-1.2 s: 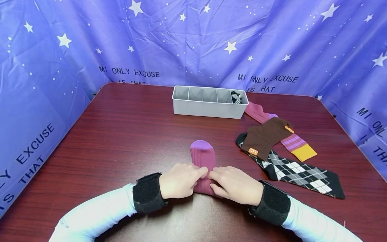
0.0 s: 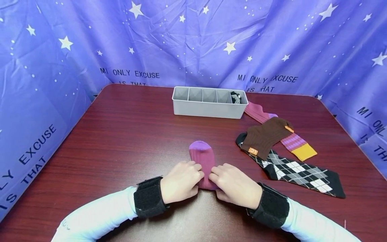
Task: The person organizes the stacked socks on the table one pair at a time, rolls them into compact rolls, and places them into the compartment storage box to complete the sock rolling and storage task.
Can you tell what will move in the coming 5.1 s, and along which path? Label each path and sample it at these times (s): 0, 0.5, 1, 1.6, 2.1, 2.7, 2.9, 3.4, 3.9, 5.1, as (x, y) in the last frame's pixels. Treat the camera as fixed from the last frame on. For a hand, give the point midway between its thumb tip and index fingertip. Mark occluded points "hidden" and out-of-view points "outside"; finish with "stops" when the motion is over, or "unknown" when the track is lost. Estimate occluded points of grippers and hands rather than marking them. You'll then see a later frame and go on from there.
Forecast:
pink socks with purple toes: (205, 167) (202, 184) (203, 187) (204, 183) (204, 184) (203, 180) (203, 180) (203, 185) (200, 184) (199, 175)
left hand: (201, 184) (202, 192) (205, 186) (204, 190) (203, 187) (201, 190) (202, 188) (200, 189) (199, 182) (196, 176)
right hand: (221, 187) (221, 197) (214, 188) (213, 187) (216, 186) (210, 198) (212, 196) (215, 190) (211, 182) (210, 174)

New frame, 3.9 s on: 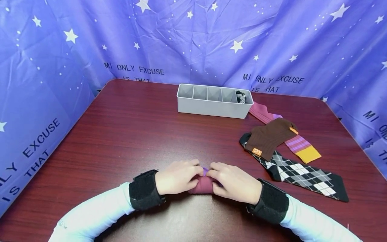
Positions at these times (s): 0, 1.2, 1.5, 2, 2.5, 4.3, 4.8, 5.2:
pink socks with purple toes: (204, 184) (203, 174) (202, 170) (200, 168) (196, 164) hidden (228, 91) (226, 93)
left hand: (203, 181) (200, 175) (200, 166) (200, 164) (199, 157) (183, 96) stops
right hand: (215, 181) (214, 173) (212, 167) (209, 165) (206, 162) unknown

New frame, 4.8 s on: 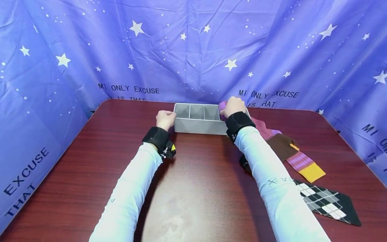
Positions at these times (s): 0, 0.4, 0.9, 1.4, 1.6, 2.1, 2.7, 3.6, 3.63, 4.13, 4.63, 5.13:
brown socks with orange labels: (279, 147) (279, 147) (279, 147) (279, 147) (279, 147) (279, 147) (272, 152) (242, 163) (241, 163) (239, 168) (224, 158) (204, 161)
left hand: (180, 114) (179, 114) (179, 114) (180, 115) (180, 115) (183, 107) (202, 155) (230, 182) (230, 183) (227, 192) (217, 192) (209, 202)
right hand: (231, 109) (229, 111) (230, 112) (230, 113) (229, 113) (227, 112) (263, 174) (235, 178) (238, 175) (267, 154) (245, 128) (214, 131)

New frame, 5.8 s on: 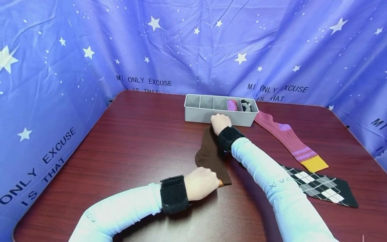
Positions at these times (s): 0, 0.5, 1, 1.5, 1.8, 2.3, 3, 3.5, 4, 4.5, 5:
brown socks with orange labels: (211, 152) (212, 151) (213, 152) (214, 154) (215, 153) (216, 157) (217, 157) (218, 162) (218, 161) (218, 163) (217, 166)
left hand: (218, 186) (221, 179) (216, 186) (214, 188) (213, 186) (212, 181) (208, 188) (210, 181) (211, 182) (210, 183) (213, 180)
right hand: (220, 122) (222, 131) (229, 179) (232, 186) (231, 185) (229, 184) (231, 189) (230, 185) stops

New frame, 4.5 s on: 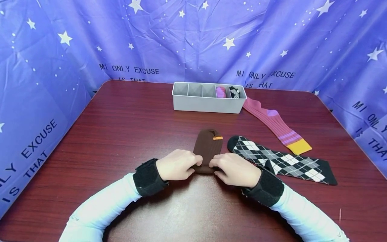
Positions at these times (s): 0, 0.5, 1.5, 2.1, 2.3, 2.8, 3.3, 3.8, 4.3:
brown socks with orange labels: (207, 151) (206, 155) (205, 157) (205, 160) (204, 160) (202, 164) stops

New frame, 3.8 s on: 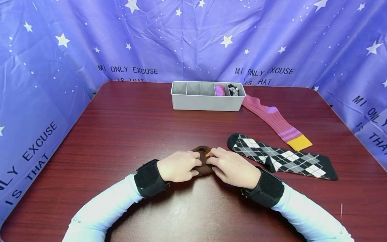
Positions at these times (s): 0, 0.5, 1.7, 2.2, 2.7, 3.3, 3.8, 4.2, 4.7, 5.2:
brown socks with orange labels: (203, 164) (203, 165) (205, 168) (205, 169) (205, 167) (203, 164) (207, 164) (205, 156) (206, 155) (199, 163)
left hand: (202, 173) (201, 171) (205, 173) (204, 170) (206, 169) (205, 160) (205, 150) (208, 156) stops
right hand: (216, 166) (217, 171) (215, 168) (217, 171) (219, 167) (213, 161) (215, 161) (211, 169) (232, 87) (249, 87)

